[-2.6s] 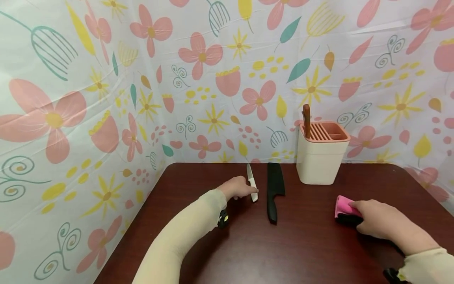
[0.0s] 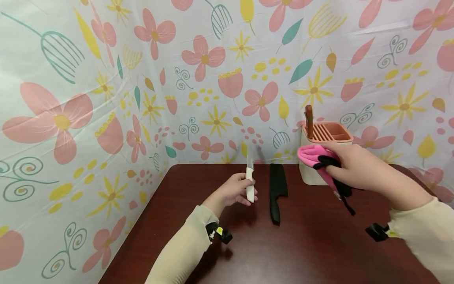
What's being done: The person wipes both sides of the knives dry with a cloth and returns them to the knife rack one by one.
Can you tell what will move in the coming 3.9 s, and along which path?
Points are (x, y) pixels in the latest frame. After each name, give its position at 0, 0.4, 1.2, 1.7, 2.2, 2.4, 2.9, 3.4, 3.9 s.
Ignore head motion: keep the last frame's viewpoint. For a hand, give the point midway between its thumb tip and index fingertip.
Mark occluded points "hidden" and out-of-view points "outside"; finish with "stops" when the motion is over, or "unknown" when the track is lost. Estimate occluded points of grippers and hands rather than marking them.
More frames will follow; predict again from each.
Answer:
small white-handled knife: (250, 174) (258, 173) (259, 182) (259, 184) (261, 193) (260, 194) (261, 193) (257, 186) (264, 190)
pink cloth with black trim: (321, 163) (280, 144) (255, 162) (254, 169) (258, 178) (258, 179) (262, 181) (272, 180) (275, 166)
left hand: (263, 182) (271, 182) (271, 188) (272, 188) (274, 190) (274, 190) (274, 191) (271, 190) (277, 196)
right hand: (328, 159) (289, 144) (265, 161) (265, 168) (270, 178) (270, 180) (274, 183) (281, 177) (284, 164)

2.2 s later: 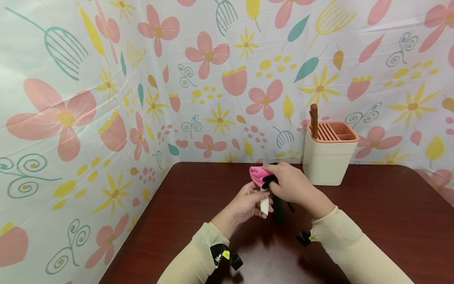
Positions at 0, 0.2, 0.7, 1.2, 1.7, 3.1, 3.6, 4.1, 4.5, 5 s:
pink cloth with black trim: (262, 177) (262, 179) (266, 181) (276, 180) (278, 166) (261, 166) (264, 165) (263, 169) (262, 177) (264, 183)
right hand: (274, 178) (274, 179) (277, 183) (285, 177) (288, 163) (273, 165) (276, 162) (275, 169) (274, 175) (274, 183)

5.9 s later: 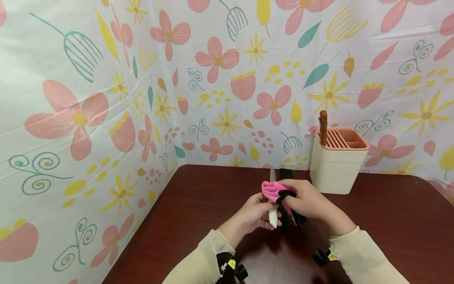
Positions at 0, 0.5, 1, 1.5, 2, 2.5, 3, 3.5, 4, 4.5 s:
small white-handled knife: (272, 203) (271, 198) (272, 194) (271, 195) (272, 195) (271, 196) (271, 195) (270, 187) stops
pink cloth with black trim: (277, 193) (281, 190) (274, 167) (264, 169) (267, 174) (267, 182) (272, 182) (281, 176) (271, 189) (270, 196)
left hand: (286, 203) (284, 200) (285, 201) (284, 201) (285, 201) (284, 199) (284, 193) (279, 189) (280, 195) (278, 197)
right hand: (286, 192) (291, 187) (285, 164) (275, 169) (277, 173) (277, 181) (281, 181) (291, 174) (282, 187) (281, 194)

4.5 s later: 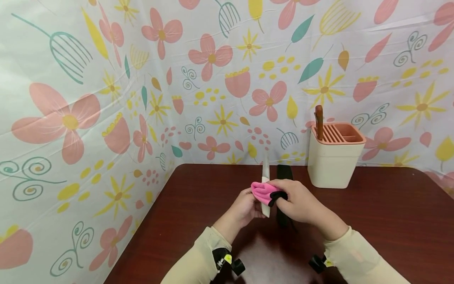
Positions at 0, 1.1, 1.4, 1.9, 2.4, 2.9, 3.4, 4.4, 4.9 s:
pink cloth with black trim: (267, 193) (269, 213) (274, 211) (269, 190) (267, 194) (267, 204) (267, 214) (272, 189) (268, 197)
right hand: (278, 191) (280, 211) (283, 207) (279, 188) (279, 193) (278, 201) (277, 212) (281, 187) (278, 195)

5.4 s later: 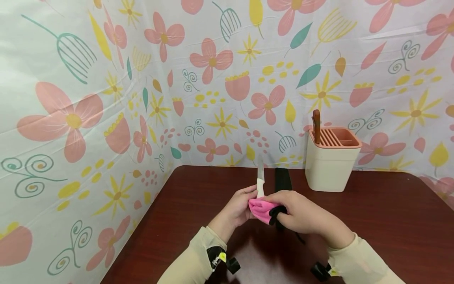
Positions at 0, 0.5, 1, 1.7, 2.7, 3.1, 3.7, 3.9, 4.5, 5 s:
pink cloth with black trim: (266, 211) (268, 218) (275, 213) (288, 211) (291, 197) (287, 182) (262, 154) (257, 160) (259, 171) (258, 176)
left hand: (269, 188) (268, 190) (270, 191) (268, 193) (271, 194) (275, 193) (275, 192) (275, 193) (277, 196) (277, 197)
right hand: (274, 207) (279, 217) (285, 213) (298, 210) (299, 194) (297, 179) (273, 152) (269, 158) (270, 171) (270, 176)

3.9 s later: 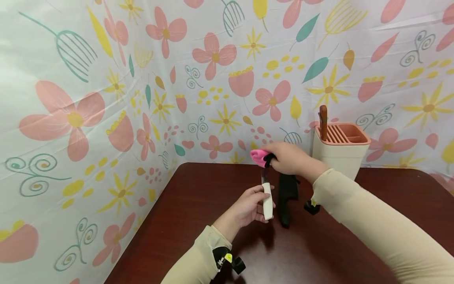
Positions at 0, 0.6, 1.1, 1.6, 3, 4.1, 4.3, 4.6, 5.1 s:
pink cloth with black trim: (261, 158) (264, 169) (262, 174) (260, 179) (276, 169) (261, 168) (261, 171) (263, 175) (266, 181)
right hand: (273, 155) (275, 169) (274, 174) (272, 180) (279, 164) (271, 169) (271, 171) (275, 177) (275, 181)

